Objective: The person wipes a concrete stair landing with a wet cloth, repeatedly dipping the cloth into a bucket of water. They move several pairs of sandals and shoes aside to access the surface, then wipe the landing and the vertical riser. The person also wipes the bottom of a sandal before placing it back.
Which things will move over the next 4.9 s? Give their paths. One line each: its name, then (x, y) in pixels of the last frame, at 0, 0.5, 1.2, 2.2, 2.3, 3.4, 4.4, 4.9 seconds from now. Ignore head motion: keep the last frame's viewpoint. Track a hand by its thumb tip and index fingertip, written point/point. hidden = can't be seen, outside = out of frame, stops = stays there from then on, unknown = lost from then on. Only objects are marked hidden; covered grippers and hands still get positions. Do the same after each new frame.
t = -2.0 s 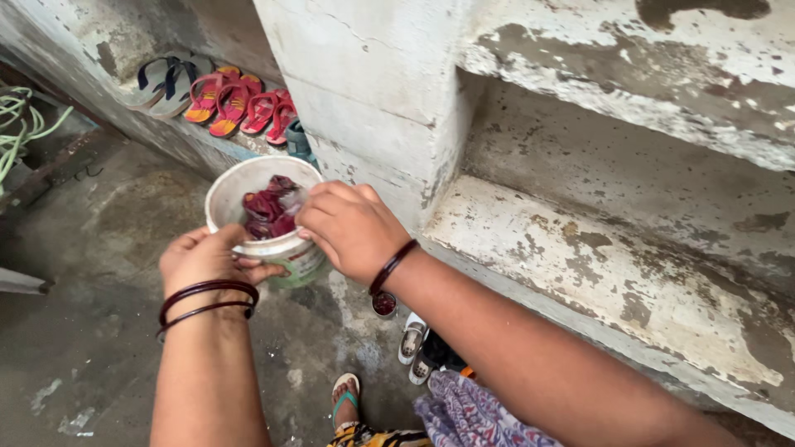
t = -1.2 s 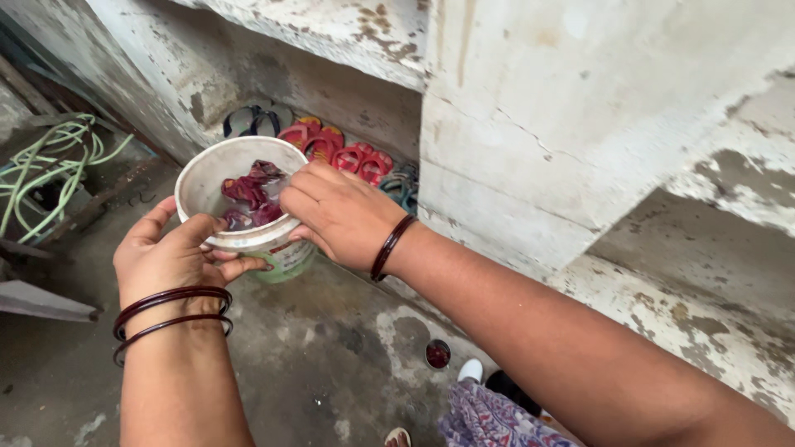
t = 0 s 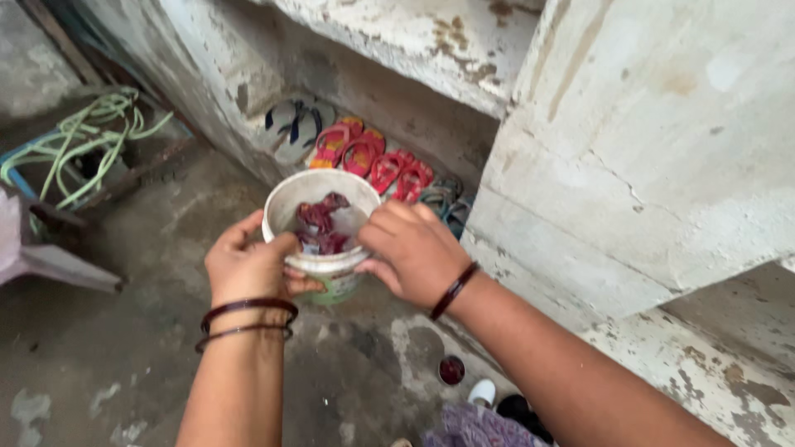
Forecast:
white plastic bucket with green label: (323, 236) (347, 251) (311, 168) (290, 29) outside outside outside (407, 17)
left hand: (292, 239)/(270, 213) (326, 258)/(301, 231) (268, 144)/(256, 122) outside outside outside outside (403, 136)/(401, 139)
right hand: (362, 270)/(366, 247) (403, 292)/(405, 260) (310, 184)/(319, 150) (307, 16)/outside outside outside outside (397, 153)/(399, 144)

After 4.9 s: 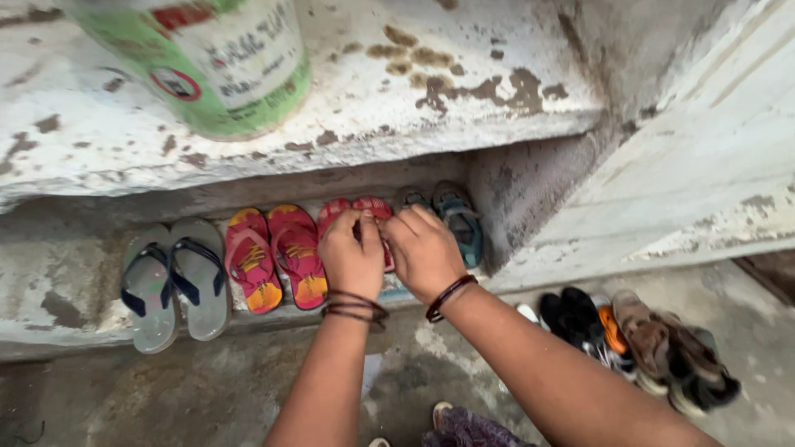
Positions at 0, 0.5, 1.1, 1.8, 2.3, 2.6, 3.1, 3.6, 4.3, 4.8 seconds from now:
pair of small teal sandals: (447, 217) (436, 228) (439, 229) (484, 313) (527, 374) (530, 382) (517, 368) (495, 385) stops
left hand: (367, 212)/(367, 216) (409, 277)/(406, 248) (419, 272)/(417, 246) (451, 346)/(453, 314) (500, 400)/(509, 379) (502, 407)/(510, 387) (489, 393)/(500, 372) (481, 385)/(482, 369) (494, 350)/(495, 341) (457, 348)/(455, 338)
right hand: (392, 240)/(386, 229) (429, 270)/(420, 243) (435, 269)/(426, 244) (457, 352)/(462, 316) (514, 410)/(521, 380) (521, 414)/(525, 392) (501, 391)/(509, 381) (480, 388)/(492, 394) (492, 345)/(487, 344) (460, 344)/(454, 340)

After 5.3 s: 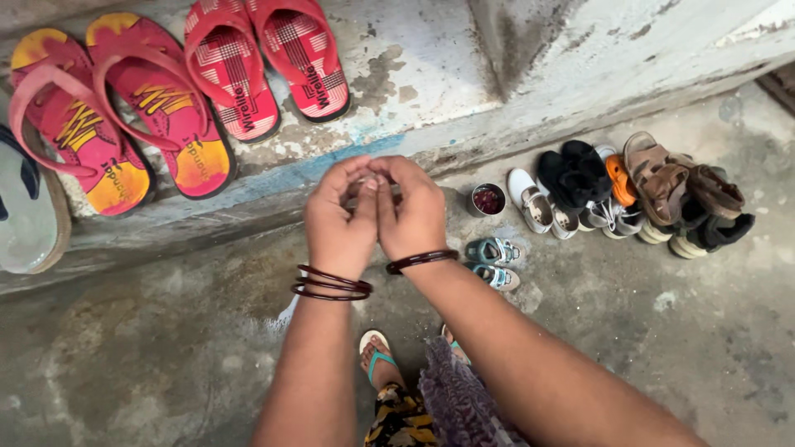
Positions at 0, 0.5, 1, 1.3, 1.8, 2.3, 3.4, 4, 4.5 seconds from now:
pair of red checked flip-flops: (267, 62) (243, 49) (268, 48) (272, 49) (339, 87) (501, 240) (548, 279) (537, 260) (537, 260)
pair of pink and yellow flip-flops: (122, 114) (122, 114) (112, 102) (123, 103) (190, 119) (391, 241) (496, 225) (499, 245) (513, 260)
left hand: (371, 182)/(368, 160) (244, 142)/(215, 113) (174, 114)/(116, 92) (186, 117)/(116, 99) (266, 178)/(198, 149) (426, 310)/(406, 285) (517, 263)/(509, 232) (517, 272)/(510, 251) (504, 272)/(504, 248)
right hand: (384, 178)/(377, 166) (277, 118)/(275, 90) (222, 101)/(223, 53) (224, 88)/(245, 35) (300, 153)/(324, 96) (475, 278)/(497, 249) (535, 276)/(546, 274) (521, 270)/(535, 264) (522, 277)/(525, 273)

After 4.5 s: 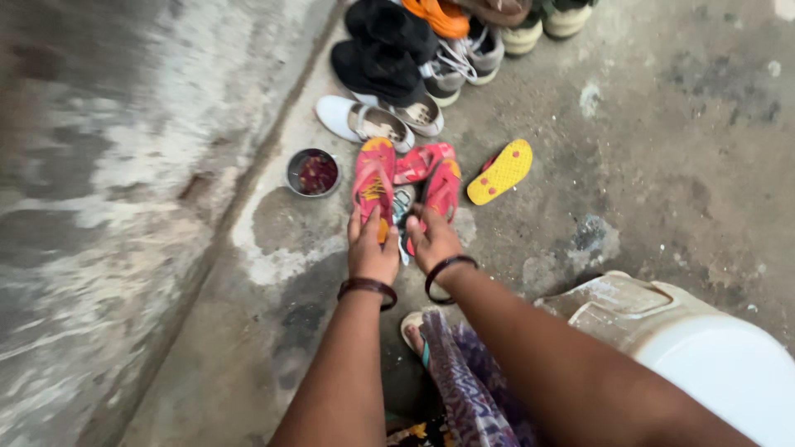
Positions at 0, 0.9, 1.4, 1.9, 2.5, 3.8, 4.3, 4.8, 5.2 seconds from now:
pair of pink and yellow flip-flops: (405, 192) (374, 209) stops
pair of grey flip-flops with navy straps: outside outside outside outside outside (194, 403) (449, 233) (438, 179) (429, 176)
left hand: (394, 231)/(375, 207) outside outside outside outside outside (364, 341)/(360, 303) (369, 222)/(361, 207) (361, 226)/(358, 209)
right hand: (411, 221)/(416, 208) outside outside outside outside outside/(206, 432) (445, 225)/(444, 213) (432, 204)/(436, 195) (432, 214)/(436, 193)

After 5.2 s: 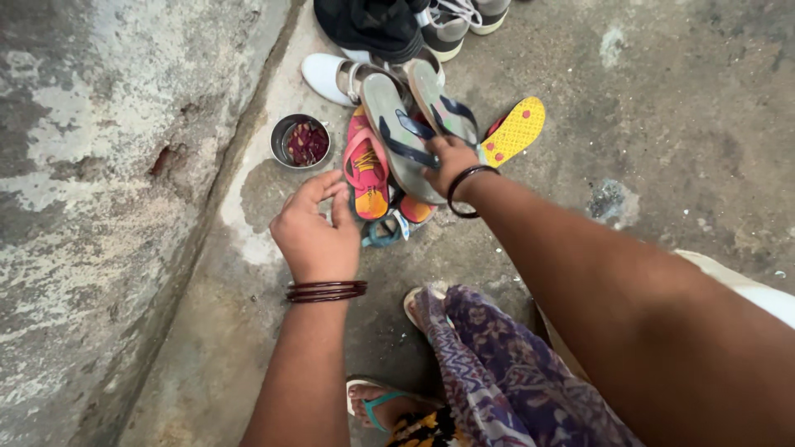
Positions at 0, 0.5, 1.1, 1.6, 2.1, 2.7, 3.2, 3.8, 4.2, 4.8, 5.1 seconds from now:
pair of grey flip-flops with navy straps: (420, 128) (401, 136) (401, 136) (401, 136) (401, 136) (401, 136) (401, 136) (401, 136) (401, 136) (401, 136) hidden
left hand: (340, 193)/(335, 172) (302, 227)/(287, 223) unknown
right hand: (425, 173)/(429, 148) (347, 266)/(342, 256) unknown

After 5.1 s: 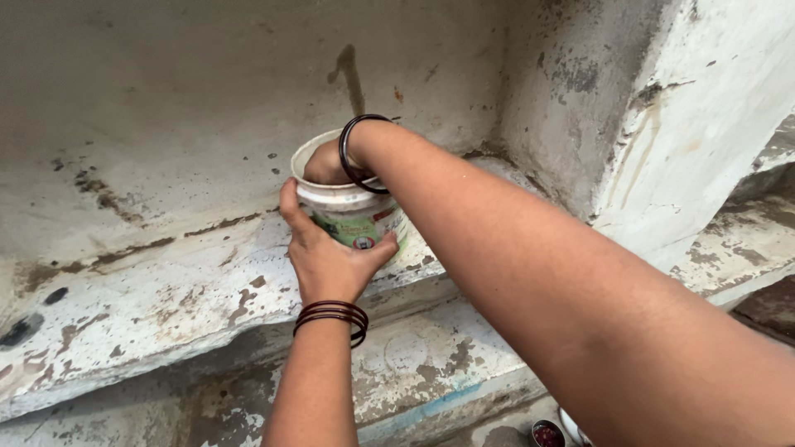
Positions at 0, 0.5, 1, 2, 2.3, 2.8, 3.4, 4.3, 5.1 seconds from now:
white plastic bucket with green label: (350, 205) (350, 209) (354, 204) (358, 208) (355, 214) (330, 202) (168, 239) stops
maroon wet cloth: hidden (334, 180) hidden hidden (313, 139) (297, 82) (322, 164) (293, 195) (294, 178)
left hand: (393, 232)/(294, 177) (400, 225)/(296, 175) (406, 228)/(294, 192) (404, 224)/(303, 173) (402, 228)/(292, 173) (371, 227)/(255, 167) (228, 251)/(77, 234) (229, 253)/(81, 251) (227, 253)/(77, 249)
right hand: (313, 193)/(323, 195) (294, 178)/(307, 194) (272, 193)/(292, 199) (298, 158)/(321, 177) (289, 166)/(317, 164) (293, 110)/(302, 69) (345, 162)/(326, 147) (310, 137)/(309, 124) (282, 161)/(279, 136)

